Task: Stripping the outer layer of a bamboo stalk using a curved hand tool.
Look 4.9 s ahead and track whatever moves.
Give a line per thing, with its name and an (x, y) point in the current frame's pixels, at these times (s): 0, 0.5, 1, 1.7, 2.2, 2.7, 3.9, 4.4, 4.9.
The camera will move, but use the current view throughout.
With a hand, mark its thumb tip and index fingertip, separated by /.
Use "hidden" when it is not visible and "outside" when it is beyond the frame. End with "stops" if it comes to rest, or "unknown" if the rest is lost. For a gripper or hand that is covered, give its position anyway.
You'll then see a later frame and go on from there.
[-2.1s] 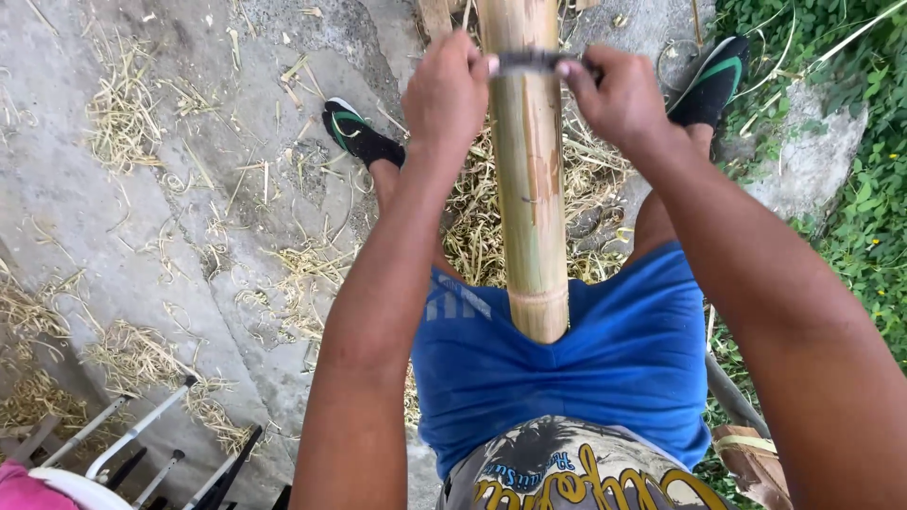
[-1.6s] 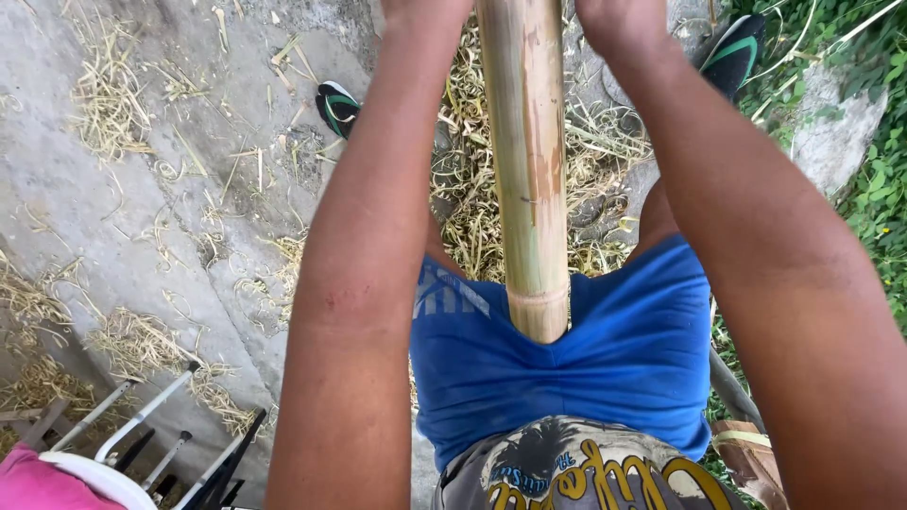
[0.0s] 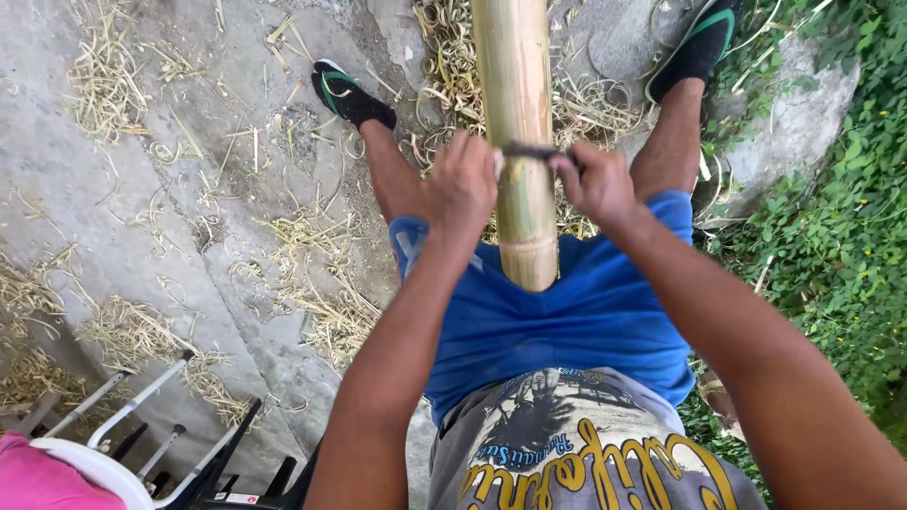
curved metal knife: (530, 152) (525, 46) (528, 142) (531, 258) outside hidden hidden (522, 253) (633, 16)
thick bamboo stalk: (519, 135) (519, 135) (519, 135) (519, 135) (519, 135) (519, 135) (519, 135) (519, 135) (510, 109)
left hand: (495, 151)/(482, 160) (484, 44)/(474, 48) outside (497, 247)/(483, 251) outside outside outside (486, 248)/(475, 250) (557, 200)/(481, 161)
right hand: (552, 159)/(573, 169) (555, 54)/(576, 70) (588, 9)/(584, 10) (551, 248)/(571, 250) outside/(565, 16) outside unknown

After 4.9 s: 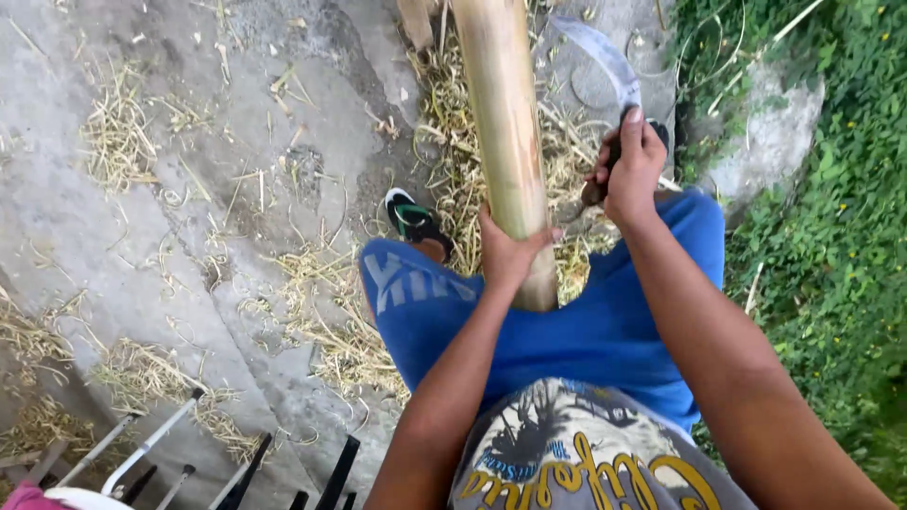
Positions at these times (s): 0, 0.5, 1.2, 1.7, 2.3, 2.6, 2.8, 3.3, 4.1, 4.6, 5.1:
curved metal knife: (616, 74) (597, 77) (489, 86) outside outside outside (489, 29) (498, 176) (491, 129) (498, 172) (475, 62)
left hand: (560, 232)/(489, 198) (539, 239)/(517, 194) (458, 85)/(444, 88) outside/(430, 5) outside outside (448, 31)/(439, 36) (460, 177)/(456, 179) (461, 135)/(446, 142) (468, 172)/(460, 170) unknown
right hand: (636, 120)/(612, 146) (622, 109)/(600, 139) (515, 94)/(538, 98) outside outside outside (510, 40)/(537, 54) (523, 169)/(547, 172) (510, 142)/(541, 149) (523, 177)/(547, 183) (497, 66)/(513, 64)

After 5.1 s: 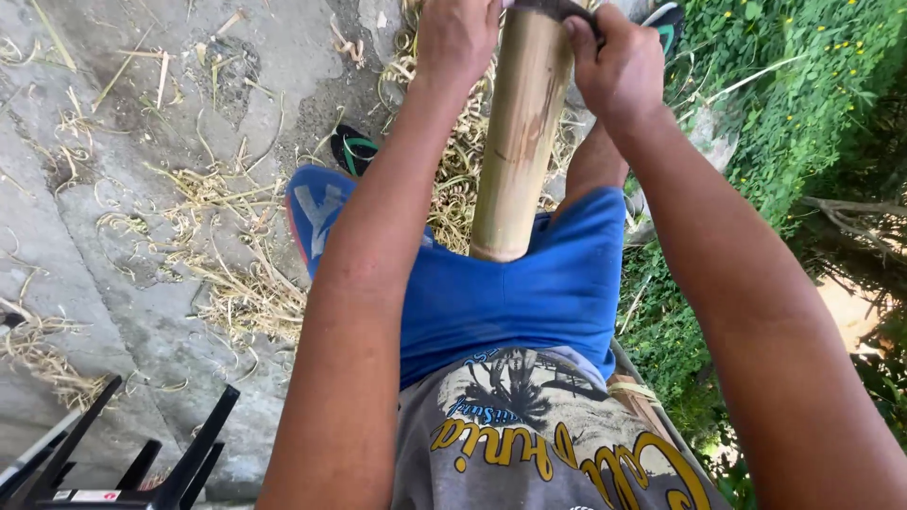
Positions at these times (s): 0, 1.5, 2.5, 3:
curved metal knife: (547, 7) (533, 100) (516, 200) (508, 243)
right hand: (573, 22)/(587, 26) (553, 116)/(577, 134) (575, 33)/(592, 42) (530, 241)/(545, 249)

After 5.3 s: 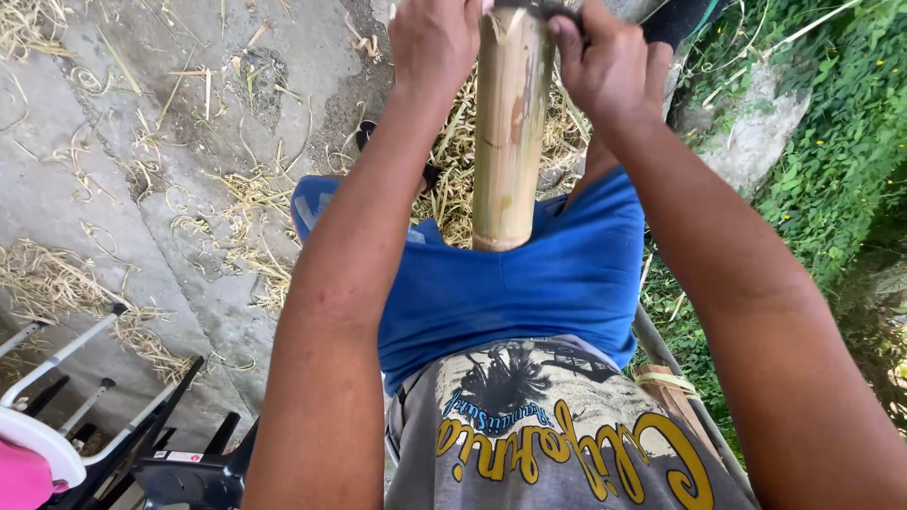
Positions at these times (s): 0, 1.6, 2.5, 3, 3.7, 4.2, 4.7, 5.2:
curved metal knife: (531, 6) outside (518, 80) (523, 70) (531, 55) outside outside (515, 222)
right hand: (560, 20)/(578, 29) outside (549, 89)/(571, 102) outside (560, 61)/(587, 74) unknown

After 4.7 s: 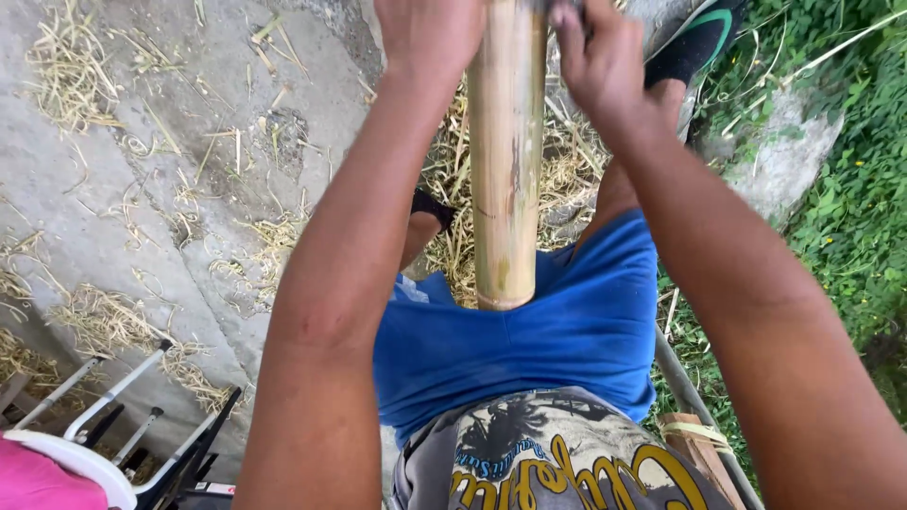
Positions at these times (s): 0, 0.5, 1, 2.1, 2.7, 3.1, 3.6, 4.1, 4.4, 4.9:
curved metal knife: (544, 4) (511, 278) hidden (510, 111) (520, 151) (526, 176) (507, 129) (513, 152) (507, 291) (522, 175)
right hand: (561, 14)/(572, 26) (538, 269)/(556, 270) unknown

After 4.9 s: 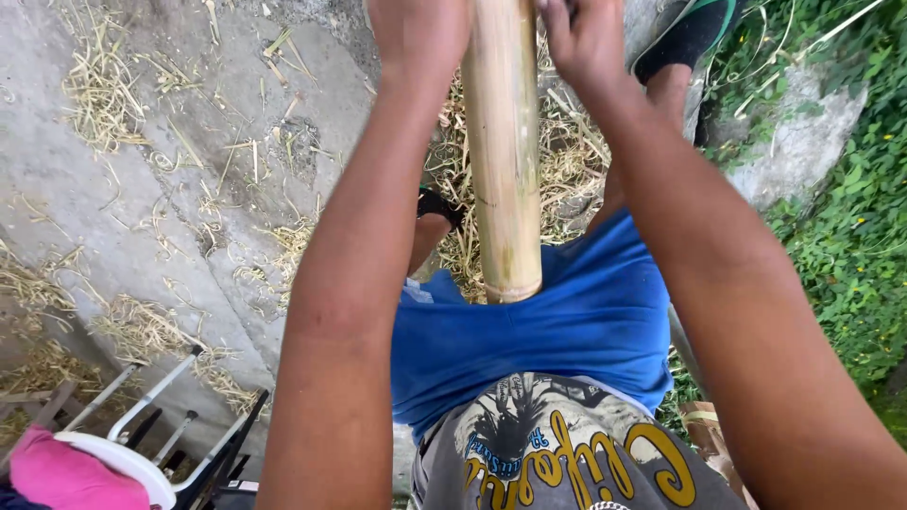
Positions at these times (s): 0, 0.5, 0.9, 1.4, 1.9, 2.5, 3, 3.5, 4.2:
curved metal knife: (523, 166) (534, 17) (533, 190) (519, 124) (525, 134) (533, 145) (506, 223) (504, 243) (500, 271)
right hand: (547, 5)/(557, 16) (555, 27)/(560, 40) (549, 201)/(560, 210) (544, 130)/(548, 139) unknown

